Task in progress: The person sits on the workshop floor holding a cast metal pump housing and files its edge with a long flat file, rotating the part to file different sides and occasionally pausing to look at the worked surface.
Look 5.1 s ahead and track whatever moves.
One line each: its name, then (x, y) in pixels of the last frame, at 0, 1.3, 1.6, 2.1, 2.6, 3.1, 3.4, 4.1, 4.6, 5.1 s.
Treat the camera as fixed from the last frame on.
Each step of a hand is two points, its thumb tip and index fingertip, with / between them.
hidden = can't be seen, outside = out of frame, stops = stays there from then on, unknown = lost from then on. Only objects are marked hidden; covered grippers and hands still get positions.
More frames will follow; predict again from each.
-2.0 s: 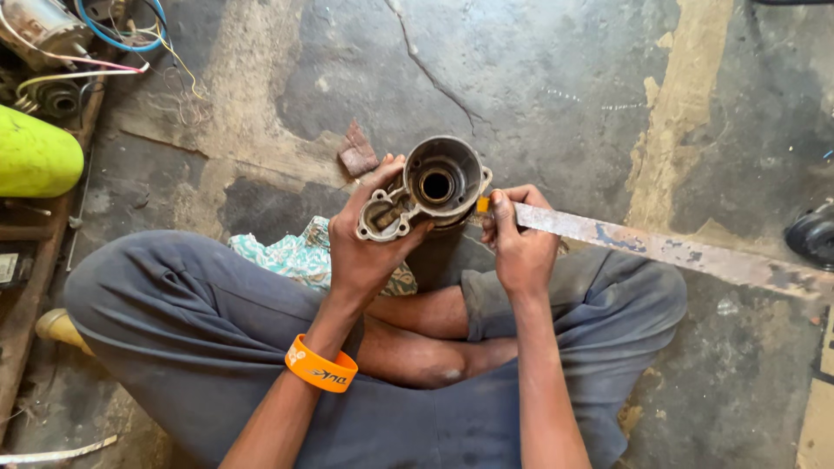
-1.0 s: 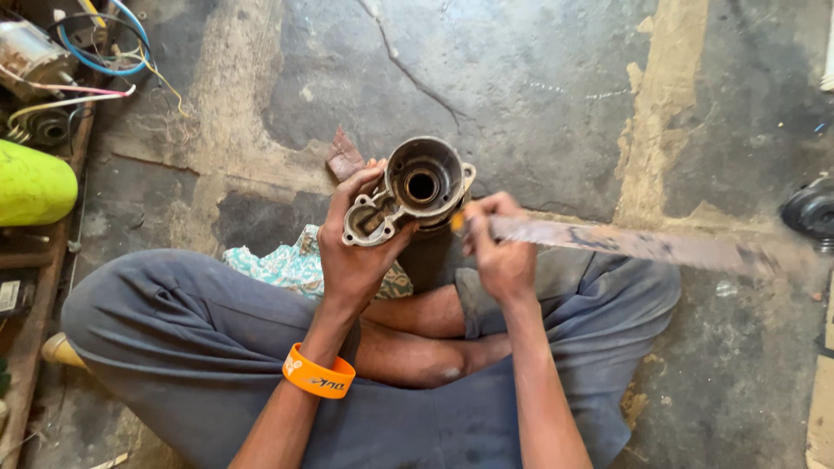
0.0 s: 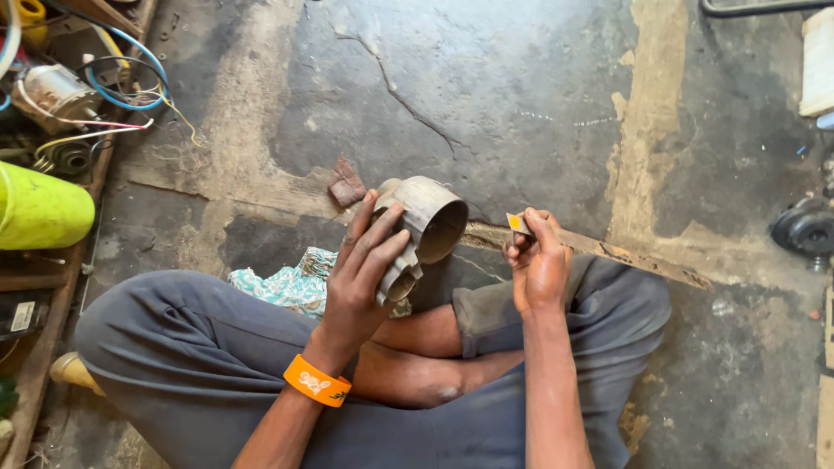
cast metal pump housing: (417, 232) (408, 219) (408, 219) (394, 217) (394, 215) (397, 213) stops
long flat file blade with orange tip: (607, 251) (608, 259) (594, 286) (551, 304) (562, 305) (570, 293) (581, 272) (578, 279) (589, 258) (606, 248)
left hand: (414, 262)/(406, 233) (200, 315)/(75, 317) (358, 332)/(277, 271) (388, 246)/(369, 185) (384, 245)/(370, 186) (389, 243)/(373, 185) (391, 244)/(376, 186) stops
right hand: (536, 213)/(527, 222) (489, 224)/(481, 234) (473, 228)/(461, 236) (456, 228)/(434, 241) (458, 222)/(438, 247) (460, 218)/(439, 241) (466, 218)/(447, 245) (466, 223)/(448, 240) (465, 221)/(455, 253) (465, 224)/(461, 248)

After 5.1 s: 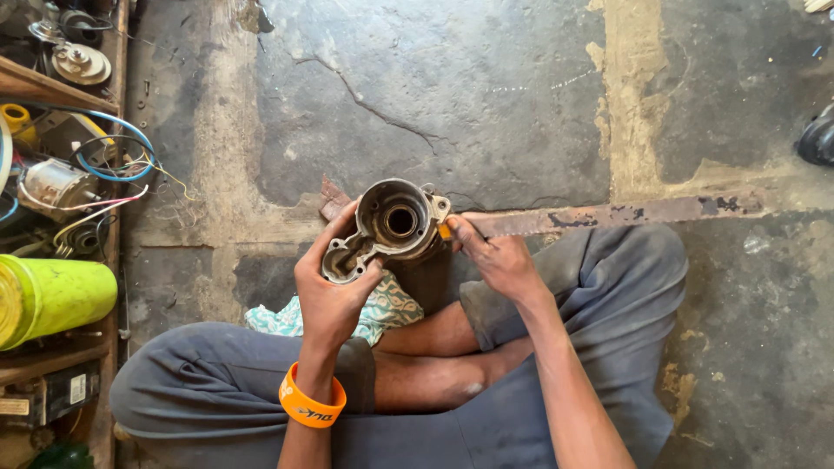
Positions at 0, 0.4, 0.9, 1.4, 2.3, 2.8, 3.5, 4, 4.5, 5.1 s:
long flat file blade with orange tip: (599, 216) (600, 207) (608, 200) (604, 200) (600, 218) (598, 231) (586, 228) (601, 250) (581, 248) (615, 264)

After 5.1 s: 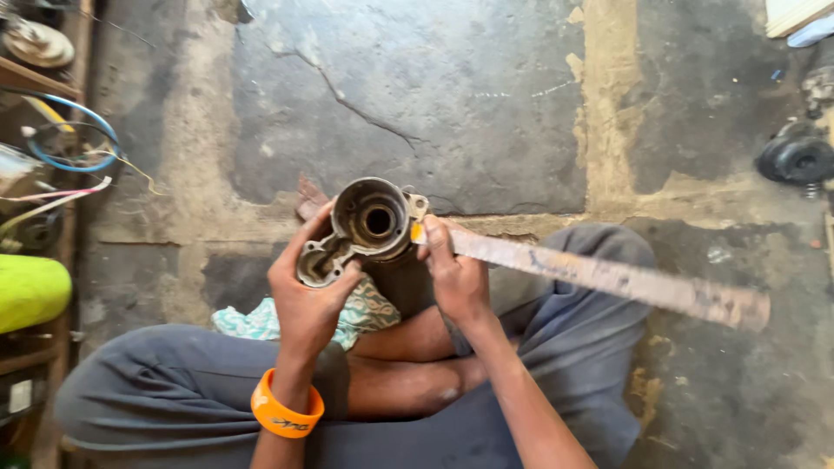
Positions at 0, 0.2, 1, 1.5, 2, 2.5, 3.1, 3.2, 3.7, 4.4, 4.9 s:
long flat file blade with orange tip: (586, 271) (573, 266) (553, 290) (547, 286) (543, 295) (549, 299) (564, 289) (554, 294) (570, 262) (568, 332) (542, 336)
left hand: (357, 262)/(333, 205) (358, 263)/(333, 205) (360, 260)/(334, 203) (360, 260)/(335, 202) (361, 260)/(336, 202) (361, 260)/(335, 202) (358, 260)/(335, 202) (358, 260)/(334, 203) (352, 257)/(346, 190) stops
right hand: (433, 220)/(424, 247) (434, 221)/(422, 241) (433, 227)/(419, 250) (438, 230)/(421, 241) (439, 228)/(423, 250) (440, 228)/(422, 251) (438, 229)/(422, 251) (439, 227)/(423, 249) (479, 212)/(455, 218) (458, 223)/(449, 201) (436, 238)/(435, 223)

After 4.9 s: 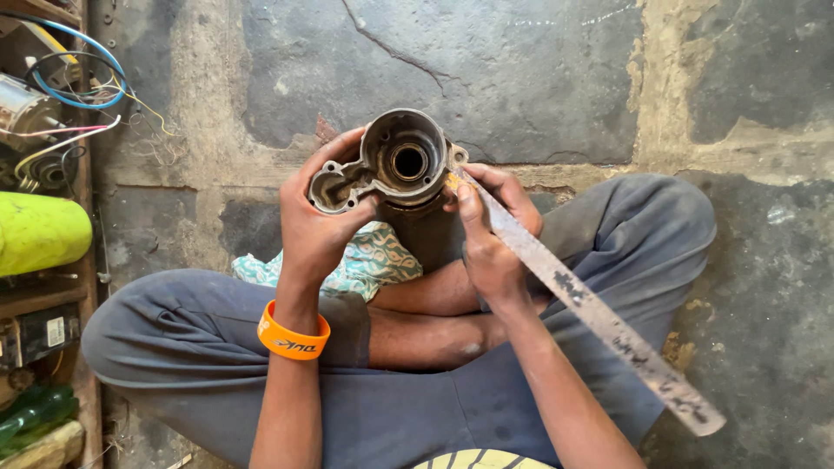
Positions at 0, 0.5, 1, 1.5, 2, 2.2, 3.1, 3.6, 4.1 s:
cast metal pump housing: (394, 164) (398, 165) (397, 165) (399, 165) (399, 164) (400, 163) (401, 161) (405, 161) (419, 147)
long flat file blade with orange tip: (577, 297) (621, 247) (648, 233) (648, 237) (630, 260) (619, 282) (623, 261) (614, 270) (643, 252)
left hand: (376, 200)/(365, 131) (380, 203)/(370, 136) (378, 202)/(370, 135) (380, 201)/(371, 134) (381, 200)/(371, 133) (381, 200)/(372, 132) (381, 199)/(374, 130) (385, 199)/(377, 129) (384, 183)/(387, 92)
right hand: (465, 188)/(465, 172) (475, 171)/(471, 159) (475, 162)/(469, 155) (473, 163)/(469, 154) (471, 167)/(469, 152) (471, 171)/(470, 154) (473, 167)/(471, 150) (476, 173)/(475, 151) (502, 173)/(512, 154)

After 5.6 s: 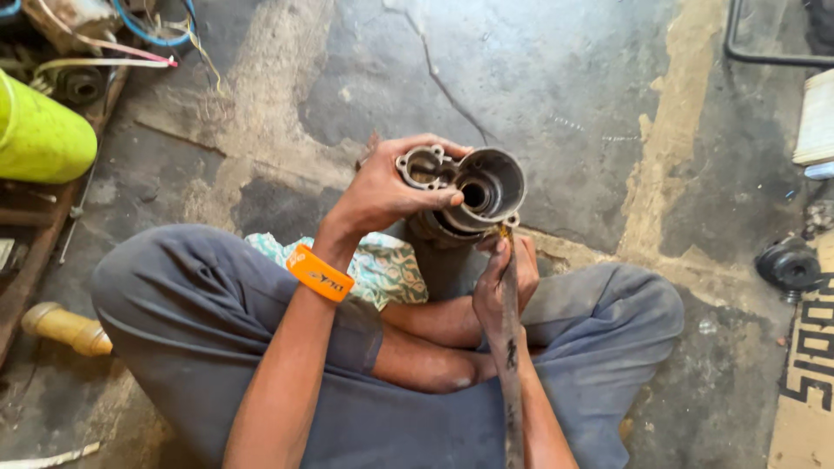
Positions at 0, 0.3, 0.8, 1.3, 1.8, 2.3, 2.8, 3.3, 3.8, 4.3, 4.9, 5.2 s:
cast metal pump housing: (469, 186) (470, 188) (470, 188) (469, 189) (467, 192) (465, 196) (465, 196) (465, 196) (465, 196) (465, 196) (455, 185) (454, 171)
long flat file blade with orange tip: (512, 354) (515, 355) (538, 354) (516, 356) (511, 354) (554, 355) (620, 322) (476, 362) (418, 293) (516, 309) (624, 328) (633, 306)
left hand: (462, 203)/(469, 158) (463, 203)/(470, 158) (461, 206)/(469, 161) (462, 207)/(468, 162) (460, 211)/(458, 160) (275, 227)/(210, 162) (344, 350)/(275, 290) (500, 389)/(468, 273) (455, 322)/(446, 290) (650, 345)/(589, 224) (421, 217)/(432, 139) (423, 207)/(425, 130)
right hand: (503, 240)/(485, 248) (509, 240)/(490, 246) (521, 241)/(499, 252) (507, 243)/(488, 262) (504, 242)/(485, 256) (506, 241)/(485, 259) (506, 260)/(492, 244) (484, 377)/(473, 330) (602, 301)/(665, 298) (561, 314)/(519, 311) (507, 289)/(499, 277) (520, 273)/(518, 255)

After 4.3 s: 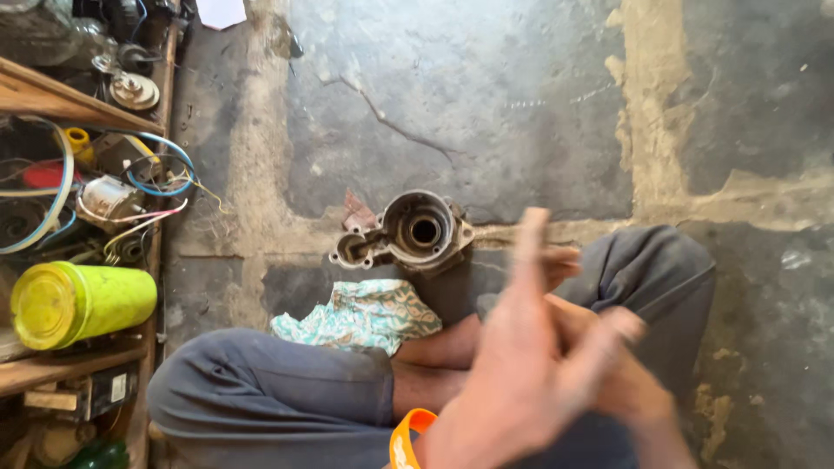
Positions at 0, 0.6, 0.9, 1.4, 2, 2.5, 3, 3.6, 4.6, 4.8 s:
cast metal pump housing: (409, 234) (410, 223) (406, 210) (408, 212) (397, 231) (427, 216) (407, 187) (414, 204) (439, 194) (444, 193)
long flat file blade with orange tip: (526, 315) (662, 299) (655, 275) (574, 278) (551, 267) (575, 261) (591, 258) (641, 229) (619, 195) (623, 192)
left hand: (627, 333)/(531, 221) (397, 260)/(383, 187) (395, 251)/(378, 180) (419, 248)/(382, 182) (417, 257)/(361, 212) (442, 243)/(412, 166) (452, 205)/(382, 158) (431, 203)/(412, 149) (428, 174)/(449, 146) (434, 165)/(456, 146)
right hand: (569, 309)/(535, 315) (520, 295)/(511, 283) (522, 276)/(518, 257) (477, 233)/(473, 218) (463, 238)/(457, 225) (487, 225)/(481, 216) (514, 220)/(504, 208) (490, 213)/(489, 205) (493, 189)/(496, 179) (493, 191)/(493, 182)

